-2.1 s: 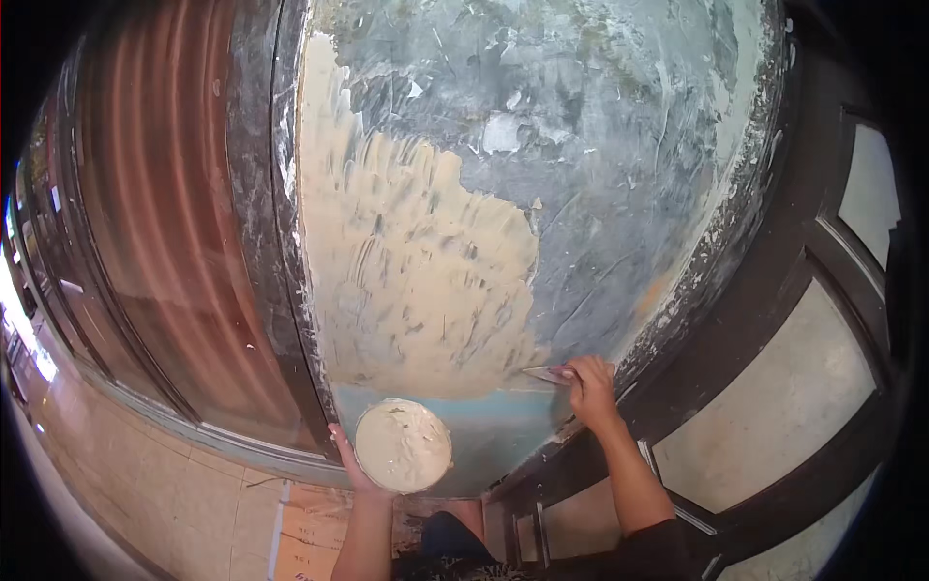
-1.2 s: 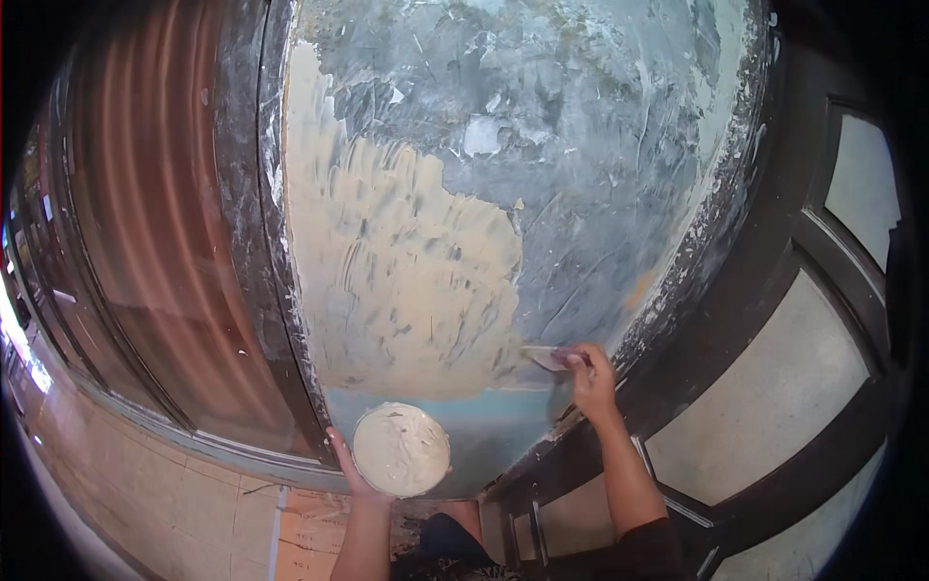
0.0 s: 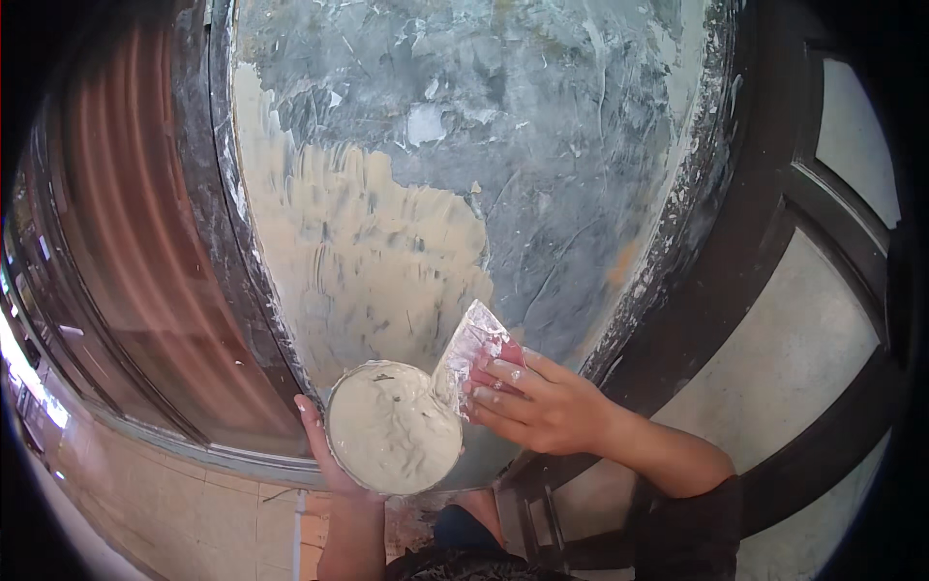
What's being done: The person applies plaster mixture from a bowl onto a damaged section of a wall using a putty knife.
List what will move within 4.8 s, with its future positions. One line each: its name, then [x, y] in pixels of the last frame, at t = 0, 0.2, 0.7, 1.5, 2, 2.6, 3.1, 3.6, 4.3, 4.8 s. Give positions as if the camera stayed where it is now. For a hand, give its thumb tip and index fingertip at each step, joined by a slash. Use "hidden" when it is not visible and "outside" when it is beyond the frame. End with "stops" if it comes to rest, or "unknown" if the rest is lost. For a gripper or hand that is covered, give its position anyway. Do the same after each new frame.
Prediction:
round bowl of plaster: [393, 428] [395, 426] [398, 430] [422, 445] [386, 439] [377, 440] [389, 436] [391, 433] [385, 438] [383, 442]
red-handled putty knife: [476, 357] [474, 349] [477, 344] [503, 331] [539, 318] [523, 319] [527, 316] [530, 305] [516, 325] [526, 319]
left hand: [294, 400]/[366, 368] [296, 395]/[372, 365] [297, 401]/[371, 367] [331, 408]/[403, 383] [299, 410]/[368, 384] [287, 416]/[348, 383] [301, 411]/[363, 381] [302, 406]/[365, 377] [301, 412]/[364, 383] [299, 416]/[365, 387]
right hand: [502, 422]/[478, 405] [500, 419]/[477, 402] [499, 414]/[478, 395] [536, 351]/[525, 336] [556, 311]/[556, 298] [543, 312]/[541, 300] [545, 310]/[544, 299] [548, 302]/[548, 292] [541, 316]/[540, 306] [549, 312]/[550, 303]

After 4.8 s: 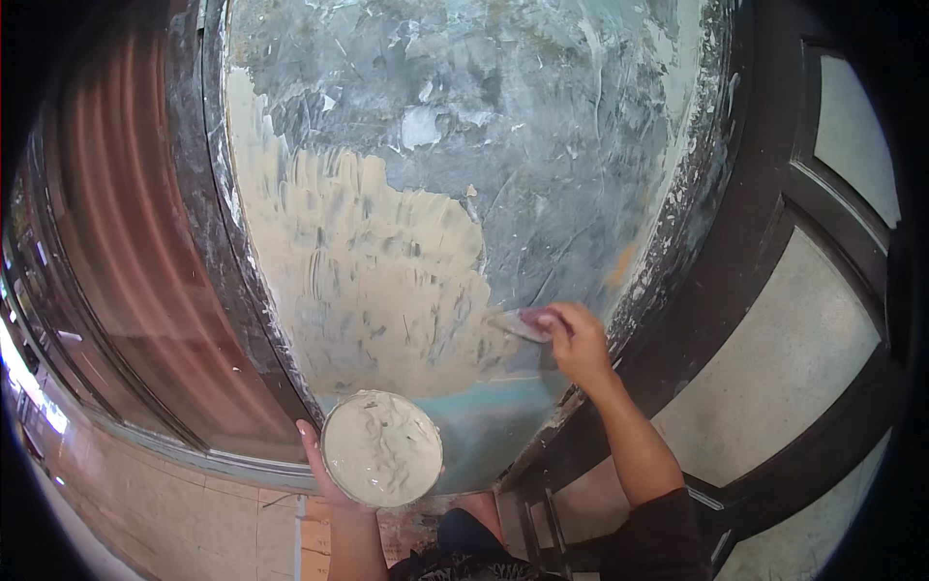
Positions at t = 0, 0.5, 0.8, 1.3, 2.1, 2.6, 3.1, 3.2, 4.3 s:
round bowl of plaster: [382, 449] [382, 451] [383, 450] [367, 454] [375, 449] [375, 449] [377, 453] [383, 451] [401, 429]
red-handled putty knife: [524, 324] [541, 317] [525, 331] [520, 335] [517, 326] [523, 332] [520, 336] [508, 368] [509, 372]
left hand: [297, 424]/[363, 393] [296, 429]/[359, 398] [297, 428]/[363, 396] [282, 433]/[345, 399] [292, 426]/[357, 394] [290, 426]/[356, 397] [295, 433]/[357, 400] [299, 430]/[361, 397] [296, 405]/[379, 365]
right hand: [548, 316]/[549, 307] [560, 315]/[560, 309] [543, 325]/[544, 316] [538, 328]/[537, 319] [537, 329]/[535, 320] [542, 331]/[540, 325] [542, 333]/[543, 326] [529, 350]/[528, 340] [526, 435]/[508, 418]

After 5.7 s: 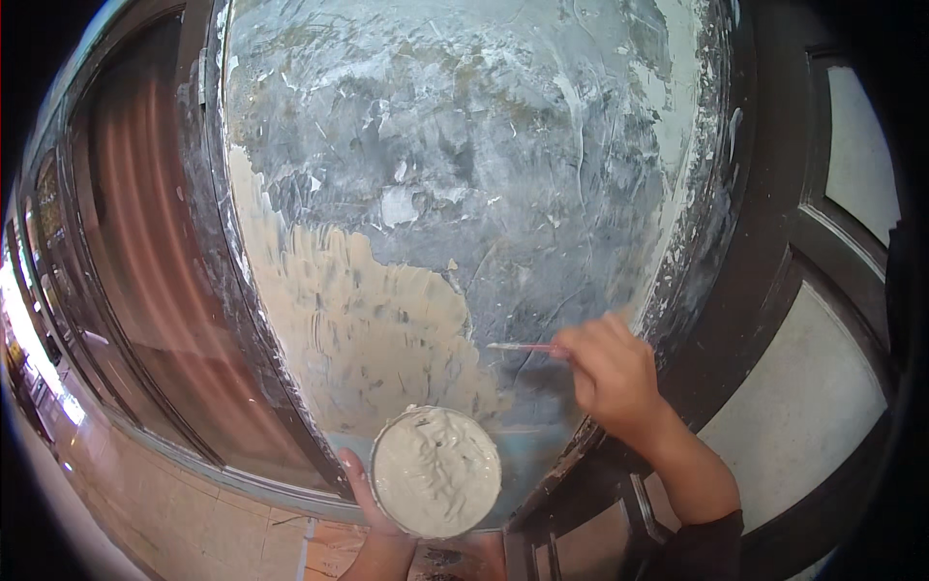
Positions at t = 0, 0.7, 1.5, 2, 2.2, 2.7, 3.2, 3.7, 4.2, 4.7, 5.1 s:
round bowl of plaster: [437, 472] [386, 479] [370, 477] [368, 481] [371, 480] [372, 481] [371, 481] [368, 482] [371, 481] stops
red-handled putty knife: [528, 349] [505, 322] [500, 312] [499, 313] [496, 325] [498, 320] [499, 310] [501, 299] [508, 303] [512, 297] [506, 305]
left hand: [332, 449]/[411, 413] [294, 474]/[345, 430] [287, 476]/[340, 432] [286, 481]/[333, 434] [288, 482]/[333, 435] [290, 480]/[338, 434] [287, 484]/[332, 437] [284, 486]/[328, 438] [287, 485]/[335, 438] stops
right hand: [561, 362]/[561, 343] [508, 312]/[525, 302] [503, 303]/[517, 294] [505, 301]/[518, 295] [500, 313]/[512, 307] [505, 308]/[515, 301] [500, 303]/[513, 295] [502, 292]/[515, 284] [510, 294]/[524, 287] [518, 285]/[532, 276] [505, 298]/[519, 290]

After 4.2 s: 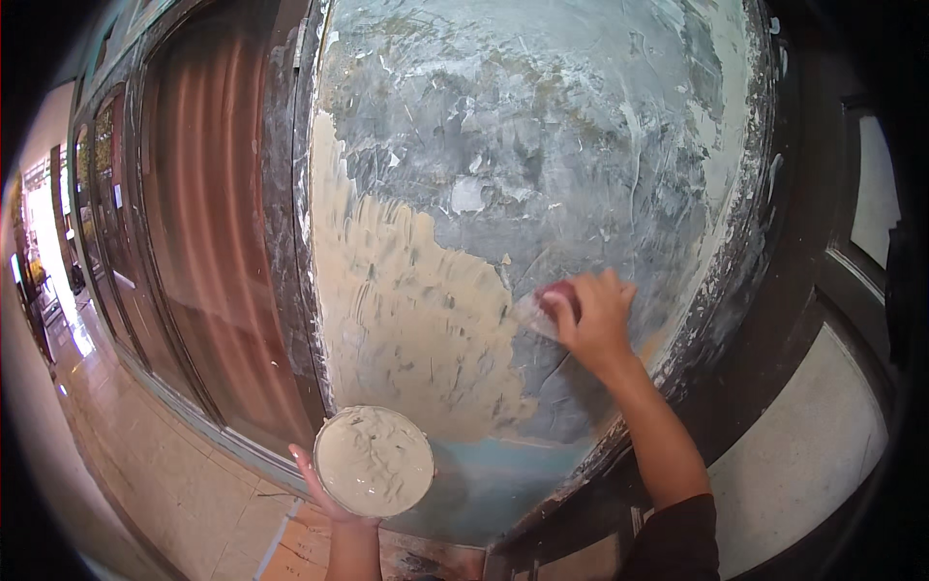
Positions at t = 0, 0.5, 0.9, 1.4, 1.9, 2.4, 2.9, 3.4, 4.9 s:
red-handled putty knife: [544, 309] [549, 304] [542, 311] [547, 301] [548, 300] [546, 301] [551, 314] [542, 337] [553, 326]
right hand: [548, 301]/[562, 297] [557, 294]/[571, 288] [542, 304]/[557, 299] [548, 295]/[562, 291] [552, 286]/[566, 285] [554, 284]/[569, 281] [562, 300]/[577, 296] [557, 320]/[570, 317] [559, 316]/[573, 313]

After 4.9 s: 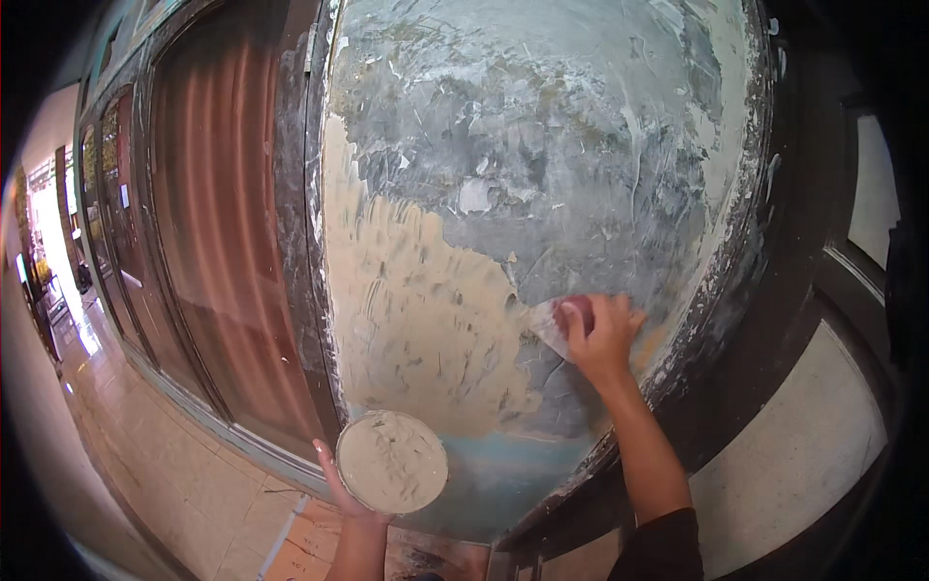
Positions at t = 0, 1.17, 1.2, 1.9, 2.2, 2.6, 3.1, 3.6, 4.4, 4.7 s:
round bowl of plaster: hidden [449, 454] [447, 457] [388, 458] [373, 455] [371, 458] [376, 466] [390, 466] [434, 460] [453, 466]
red-handled putty knife: [557, 322] [522, 420] [524, 420] [477, 455] [444, 467] [432, 490] [430, 497] [456, 494] [499, 459] [510, 452]
right hand: [563, 312]/[577, 310] [516, 393]/[522, 397] [522, 392]/[529, 395] [492, 454]/[494, 448] [453, 494]/[437, 475] [438, 525]/[412, 506] [432, 529]/[406, 513] [453, 526]/[434, 509] [495, 492]/[479, 465] [503, 484]/[486, 459]

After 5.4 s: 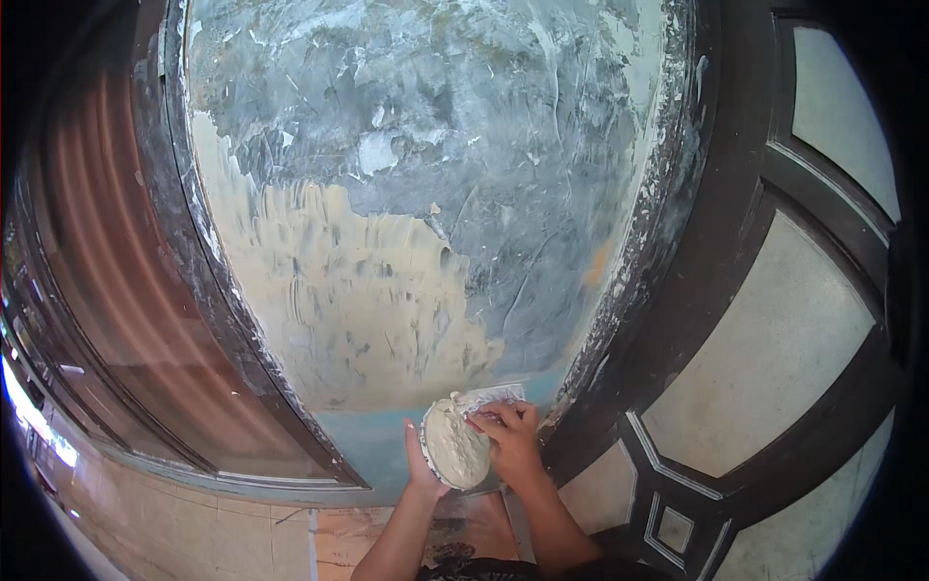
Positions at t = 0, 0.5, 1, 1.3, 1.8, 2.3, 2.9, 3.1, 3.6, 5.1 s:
round bowl of plaster: [454, 443] [419, 448] [380, 454] stops
red-handled putty knife: [491, 401] [522, 387] [494, 394] [489, 396] [492, 393] [495, 390] [491, 398] [488, 395] [487, 391] [496, 388]
left hand: [398, 417]/[456, 404] [350, 434]/[407, 409] [315, 450]/[363, 417] [316, 452]/[364, 420] [314, 455]/[363, 423] [314, 458]/[362, 425] [311, 454]/[362, 423] [311, 454]/[360, 423] [311, 453]/[358, 424] [318, 452]/[364, 426]
right hand: [496, 437]/[472, 418] [538, 388]/[538, 385] [507, 390]/[506, 387] stops

